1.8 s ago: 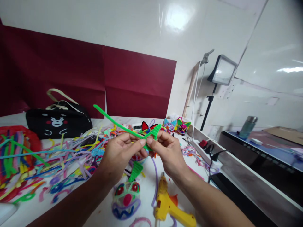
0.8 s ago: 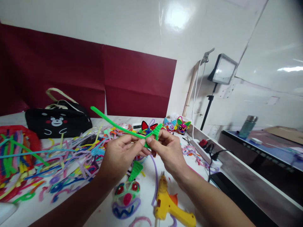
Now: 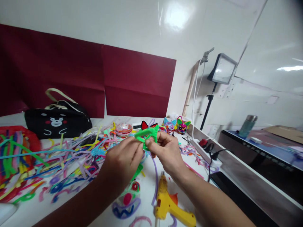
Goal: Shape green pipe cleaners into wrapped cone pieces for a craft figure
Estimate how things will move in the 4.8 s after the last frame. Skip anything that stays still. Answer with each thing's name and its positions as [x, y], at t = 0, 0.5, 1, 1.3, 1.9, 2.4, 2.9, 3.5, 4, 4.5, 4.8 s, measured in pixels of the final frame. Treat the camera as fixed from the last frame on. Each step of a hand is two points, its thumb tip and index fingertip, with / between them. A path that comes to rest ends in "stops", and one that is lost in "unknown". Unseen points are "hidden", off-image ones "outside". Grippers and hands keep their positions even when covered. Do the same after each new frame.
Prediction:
green pipe cleaner cone: [150, 135] [149, 136] [151, 137] [151, 137] [151, 137] [149, 138] [148, 137] [144, 135] [144, 134] stops
left hand: [142, 146]/[144, 154] [141, 143]/[144, 147] [145, 142]/[144, 147] [146, 142]/[146, 147] [146, 141]/[145, 145] [144, 138]/[143, 144] [145, 139]/[146, 145] [140, 135]/[141, 142] [138, 135]/[139, 141] [144, 139]/[144, 142] [144, 139]/[144, 141]
right hand: [146, 141]/[152, 146] [144, 142]/[149, 147] [145, 142]/[151, 147] [145, 142]/[152, 148] [145, 145]/[151, 147] [146, 145]/[148, 143] [144, 150]/[150, 142] [148, 141]/[153, 135] [150, 136]/[149, 142] [149, 138]/[148, 141] [150, 138]/[151, 139]

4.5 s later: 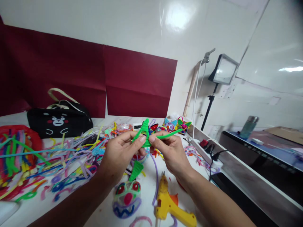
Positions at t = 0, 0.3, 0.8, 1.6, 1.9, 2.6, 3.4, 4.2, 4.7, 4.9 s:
left hand: [145, 139]/[145, 142] [145, 139]/[145, 141] [146, 140]/[146, 140] [145, 140]/[146, 142] [145, 141]/[146, 143] [144, 143]/[144, 151] [144, 142]/[141, 135] [138, 134]/[135, 127] [144, 138]/[142, 133] [143, 137]/[141, 133]
right hand: [150, 138]/[149, 141] [151, 138]/[152, 139] [153, 137]/[154, 141] [152, 139]/[150, 143] [153, 142]/[150, 145] [151, 149]/[148, 147] [150, 146]/[147, 150] [151, 141]/[151, 145] stops

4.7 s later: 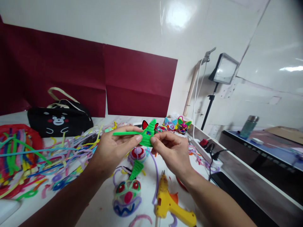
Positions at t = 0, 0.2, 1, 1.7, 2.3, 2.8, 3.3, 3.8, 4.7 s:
left hand: [144, 137]/[143, 132] [144, 136]/[141, 132] [144, 144]/[147, 140] [146, 144]/[148, 141] [147, 144]/[147, 143] [146, 143]/[147, 145] [146, 144]/[145, 146] [146, 142]/[147, 148] [146, 142]/[148, 148]
right hand: [152, 139]/[152, 143] [151, 139]/[151, 143] [149, 140]/[151, 144] [149, 142]/[153, 148] [147, 143]/[152, 149] [147, 146]/[152, 150] [143, 149]/[151, 150] [144, 147]/[150, 142] [144, 148]/[149, 144]

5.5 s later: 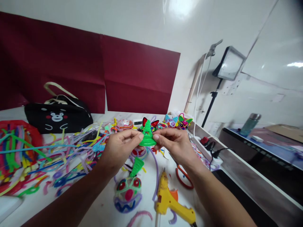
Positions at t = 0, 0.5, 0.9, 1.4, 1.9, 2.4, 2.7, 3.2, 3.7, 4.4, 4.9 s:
left hand: [145, 136]/[145, 137] [149, 138]/[147, 140] [149, 140]/[149, 140] [149, 140]/[149, 143] [146, 139]/[148, 137] [146, 141]/[146, 141] [143, 137]/[140, 135] [142, 138]/[142, 136] stops
right hand: [153, 136]/[153, 137] [152, 140]/[151, 140] [153, 138]/[153, 141] [151, 138]/[152, 140] [153, 138]/[150, 139] [150, 144]/[146, 144] [151, 142]/[148, 144] [151, 142]/[148, 144] [152, 142]/[148, 144] [151, 138]/[150, 139] [150, 138]/[150, 143]

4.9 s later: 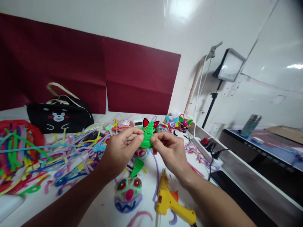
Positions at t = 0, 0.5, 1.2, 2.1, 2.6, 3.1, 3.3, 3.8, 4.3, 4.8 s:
green pipe cleaner cone: [147, 136] [146, 137] [149, 139] [150, 142] [148, 143] [146, 144] [145, 142] [145, 135] [142, 131] [144, 136]
left hand: [145, 138]/[145, 136] [146, 138]/[146, 141] [147, 139]/[144, 142] [153, 142]/[150, 144] [150, 142]/[145, 143] [146, 143]/[144, 145] [144, 140]/[142, 143] [143, 137]/[142, 132] [142, 134]/[142, 138] [141, 135]/[143, 141]
right hand: [151, 138]/[151, 143] [148, 139]/[149, 146] [153, 132]/[152, 136] [150, 135]/[153, 137] [147, 139]/[152, 138] [144, 141]/[150, 139] [144, 138]/[150, 136] [146, 140]/[149, 142] [149, 132]/[153, 132] [148, 135]/[148, 138]

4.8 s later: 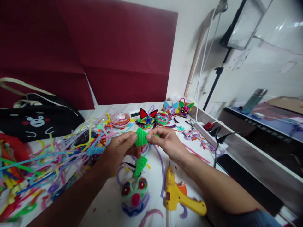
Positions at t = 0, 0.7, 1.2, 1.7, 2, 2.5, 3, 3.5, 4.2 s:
green pipe cleaner cone: [142, 137] [142, 141] [143, 138] [143, 143] [142, 145] [141, 147] [143, 143] [127, 126] [101, 131]
left hand: [138, 137]/[142, 143] [139, 137]/[142, 140] [138, 136]/[138, 138] [141, 139]/[141, 141] [141, 141]/[142, 145] [142, 142]/[142, 145] [140, 139]/[142, 140] [124, 125]/[124, 125] [100, 134]/[97, 133]
right hand: [147, 137]/[147, 139] [144, 142]/[147, 142] [141, 142]/[148, 146] [141, 149]/[149, 151] [141, 147]/[148, 147] [146, 138]/[146, 141] [148, 133]/[149, 136] [161, 121]/[161, 125] [148, 144]/[152, 146]

